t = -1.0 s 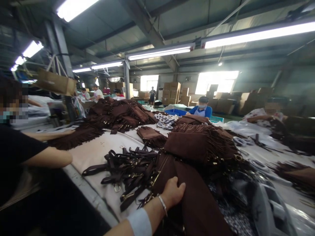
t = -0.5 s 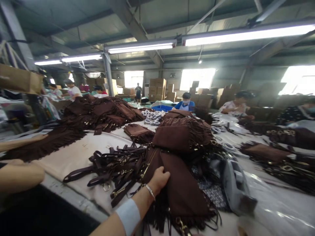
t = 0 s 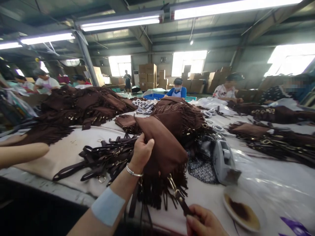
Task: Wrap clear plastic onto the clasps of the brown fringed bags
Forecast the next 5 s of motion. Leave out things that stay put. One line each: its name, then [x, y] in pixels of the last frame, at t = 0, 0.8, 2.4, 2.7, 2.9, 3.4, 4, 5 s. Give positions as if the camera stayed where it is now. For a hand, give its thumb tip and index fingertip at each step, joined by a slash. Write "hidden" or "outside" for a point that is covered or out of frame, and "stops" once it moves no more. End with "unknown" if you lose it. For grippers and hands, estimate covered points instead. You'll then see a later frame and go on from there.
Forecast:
brown fringed bag with wrist strap: [163, 149] [162, 143] hidden [157, 142] [158, 142] [160, 142] [161, 147] [163, 146]
clear plastic sleeve: hidden hidden hidden hidden [200, 144] [182, 178] [185, 179] [191, 173]
left hand: [153, 140]/[152, 137] [170, 171]/[173, 174] unknown
right hand: [184, 210]/[187, 220] [174, 199]/[174, 207] [205, 139]/[205, 142] [210, 141]/[208, 143] [206, 147]/[204, 148] [190, 190]/[188, 184] [184, 180]/[181, 180] [190, 180]/[193, 186]

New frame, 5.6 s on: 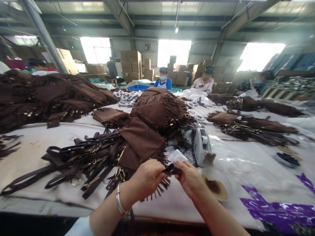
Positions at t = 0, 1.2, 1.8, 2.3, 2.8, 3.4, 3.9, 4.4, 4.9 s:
clear plastic sleeve: [178, 157] [180, 155] [172, 187] [158, 203] [156, 193] [159, 201] [157, 206] [150, 209] [161, 214]
left hand: [168, 175]/[165, 180] [153, 165]/[153, 158] [160, 193]/[161, 197] [155, 178]/[160, 188] [151, 168]/[155, 173] [151, 170]/[155, 171] [150, 168]/[151, 171] [149, 164]/[150, 167] [149, 178]/[150, 182]
right hand: [177, 160]/[177, 164] [168, 165]/[169, 164] [162, 179]/[158, 174] [152, 169]/[156, 177] [158, 172]/[157, 173] [158, 167]/[155, 171] [157, 172]/[157, 172] [150, 181]/[153, 183] [156, 201]/[156, 195]

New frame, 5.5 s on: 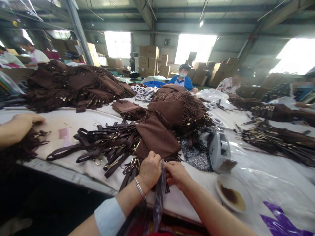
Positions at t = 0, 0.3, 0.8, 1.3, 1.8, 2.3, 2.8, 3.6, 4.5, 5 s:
clear plastic sleeve: [160, 193] [163, 195] [161, 201] [165, 197] [163, 197] [155, 190] [158, 190] [165, 201] [162, 213] [163, 196]
left hand: [161, 161]/[160, 163] [165, 175]/[163, 178] [171, 183]/[166, 189] [170, 190]/[167, 191] [165, 166]/[167, 168] [168, 161]/[168, 160] [166, 167]/[164, 171] [174, 176]/[173, 182] [174, 171]/[174, 177] [172, 172]/[173, 181]
right hand: [163, 162]/[166, 167] [163, 162]/[166, 169] [170, 167]/[174, 171] [167, 167]/[171, 168] [168, 165]/[169, 166] [168, 159]/[171, 161] [170, 156]/[172, 159] [173, 160]/[174, 171] [168, 159]/[173, 166] [166, 153]/[172, 163]

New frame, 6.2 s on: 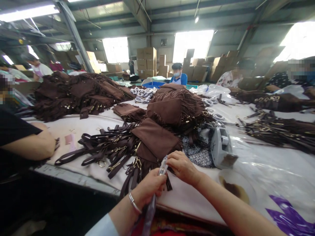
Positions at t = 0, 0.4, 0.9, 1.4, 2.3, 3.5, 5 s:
clear plastic sleeve: [155, 193] [158, 186] [160, 185] [167, 178] [154, 219] [167, 168] [161, 177]
left hand: [171, 176]/[166, 177] [166, 164]/[168, 172] [166, 167]/[166, 174] [172, 176]/[173, 179] [169, 175]/[170, 180] [170, 171]/[169, 179] [160, 181]/[160, 179]
right hand: [168, 166]/[166, 167] [172, 157]/[173, 165] [166, 154]/[168, 160] [173, 154]/[173, 155] [166, 173]/[163, 173] [232, 148]/[233, 151] [162, 179]/[165, 183]

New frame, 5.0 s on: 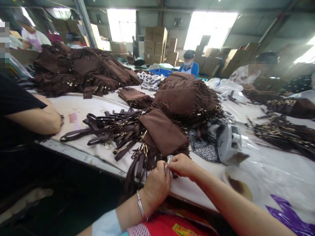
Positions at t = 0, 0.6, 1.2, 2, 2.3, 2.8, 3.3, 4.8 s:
clear plastic sleeve: [168, 165] [170, 168] [165, 181] [173, 169] [164, 192] [164, 192] [175, 164] [184, 180]
left hand: [167, 169]/[167, 167] [172, 168]/[170, 172] [173, 168]/[174, 167] [176, 176]/[176, 158] [169, 166]/[167, 161] [170, 167]/[168, 171] [173, 171]/[173, 179] [187, 157]/[185, 155]
right hand: [169, 167]/[172, 172] [174, 173]/[175, 177] [173, 172]/[169, 169] [173, 170]/[173, 174] [174, 171]/[174, 176] [173, 172]/[173, 178] [173, 173]/[173, 179] [184, 178]/[177, 180]

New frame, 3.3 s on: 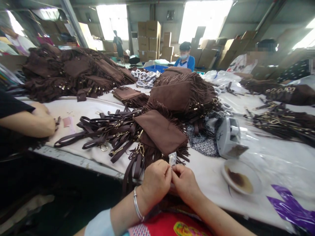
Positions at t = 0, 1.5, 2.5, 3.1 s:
clear plastic sleeve: [172, 163] [181, 179] [174, 162] [203, 169]
left hand: [170, 170]/[170, 177] [183, 155]/[181, 153] [172, 154]/[166, 156] [176, 153]/[174, 158]
right hand: [171, 171]/[170, 178] [180, 177]/[174, 179] [170, 209]/[163, 204] [171, 172]/[171, 171]

